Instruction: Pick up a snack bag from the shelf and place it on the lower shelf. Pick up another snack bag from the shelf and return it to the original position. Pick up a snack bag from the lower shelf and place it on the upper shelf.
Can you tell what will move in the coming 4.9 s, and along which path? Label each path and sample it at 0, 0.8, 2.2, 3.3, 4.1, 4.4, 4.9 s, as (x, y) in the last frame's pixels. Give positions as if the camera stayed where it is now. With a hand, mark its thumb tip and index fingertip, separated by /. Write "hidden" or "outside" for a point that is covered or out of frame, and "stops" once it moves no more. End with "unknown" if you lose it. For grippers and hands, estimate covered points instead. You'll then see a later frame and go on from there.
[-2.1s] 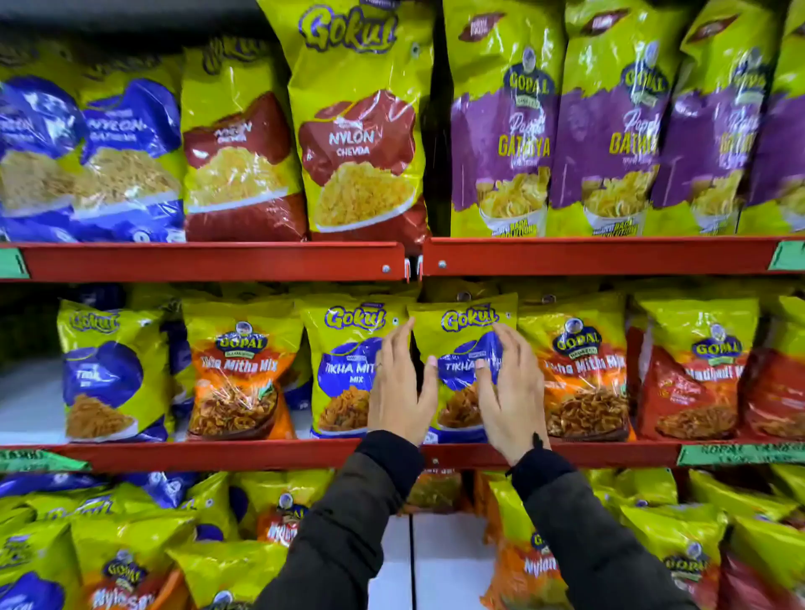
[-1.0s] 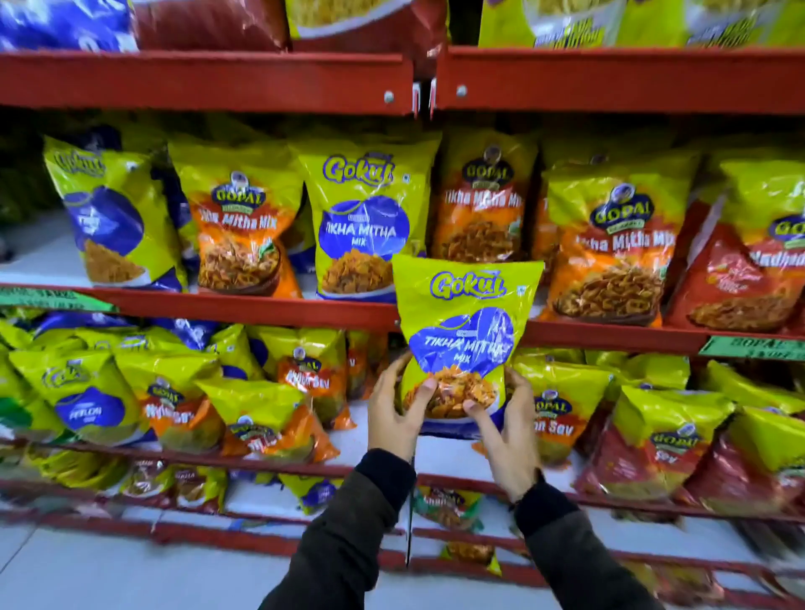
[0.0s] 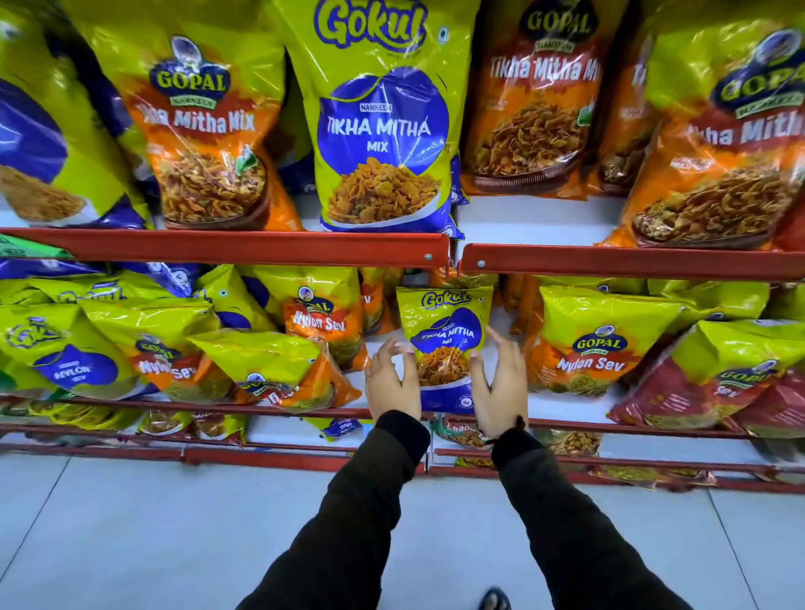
yellow and orange Gopal Tikha Mitha Mix bag: (195, 116) (207, 121) (462, 268) (578, 126) (562, 127) stops
left hand: (407, 348)/(398, 338) (149, 114)/(145, 135) (369, 185)/(363, 188) (515, 33)/(498, 54) (499, 215)/(510, 185) (434, 315)/(446, 298) (421, 339)/(424, 352)
right hand: (475, 351)/(485, 329) (249, 113)/(272, 140) (593, 213)/(568, 218) (722, 47)/(697, 98) (568, 219)/(575, 196) (487, 324)/(486, 309) (468, 355)/(481, 357)

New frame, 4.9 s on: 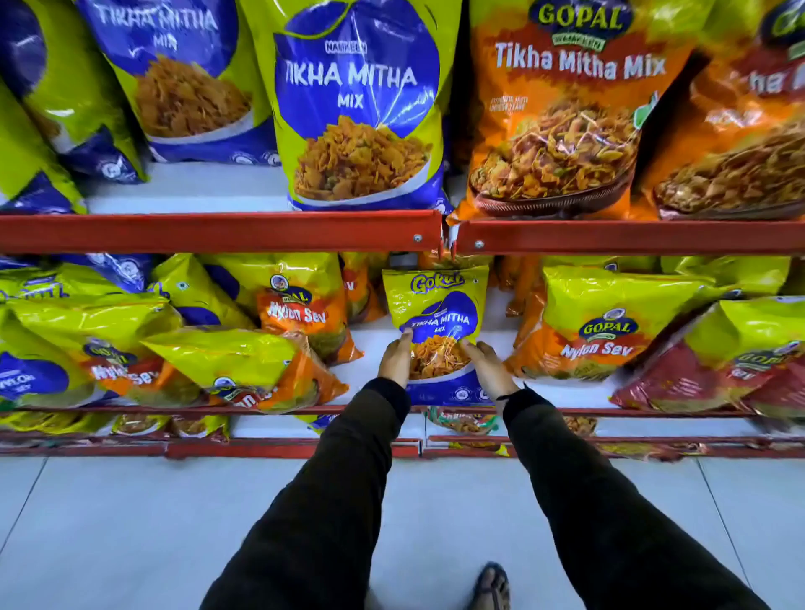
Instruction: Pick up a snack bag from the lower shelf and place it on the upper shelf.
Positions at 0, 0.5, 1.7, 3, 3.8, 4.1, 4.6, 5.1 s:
yellow and blue Gokul Tikha Mitha Mix bag: (438, 332) (405, 352) (164, 80) (184, 80) (145, 90) stops
yellow and blue Gokul Tikha Mitha Mix bag: (356, 73) (356, 73) (356, 73) (356, 73) (353, 76) (349, 62) (337, 71) (337, 71)
left hand: (411, 328)/(414, 340) (360, 360)/(332, 353) (21, 30)/(58, 38) outside outside outside outside outside
right hand: (463, 342)/(476, 343) (436, 379)/(441, 354) (152, 27)/(189, 80) outside outside outside outside outside

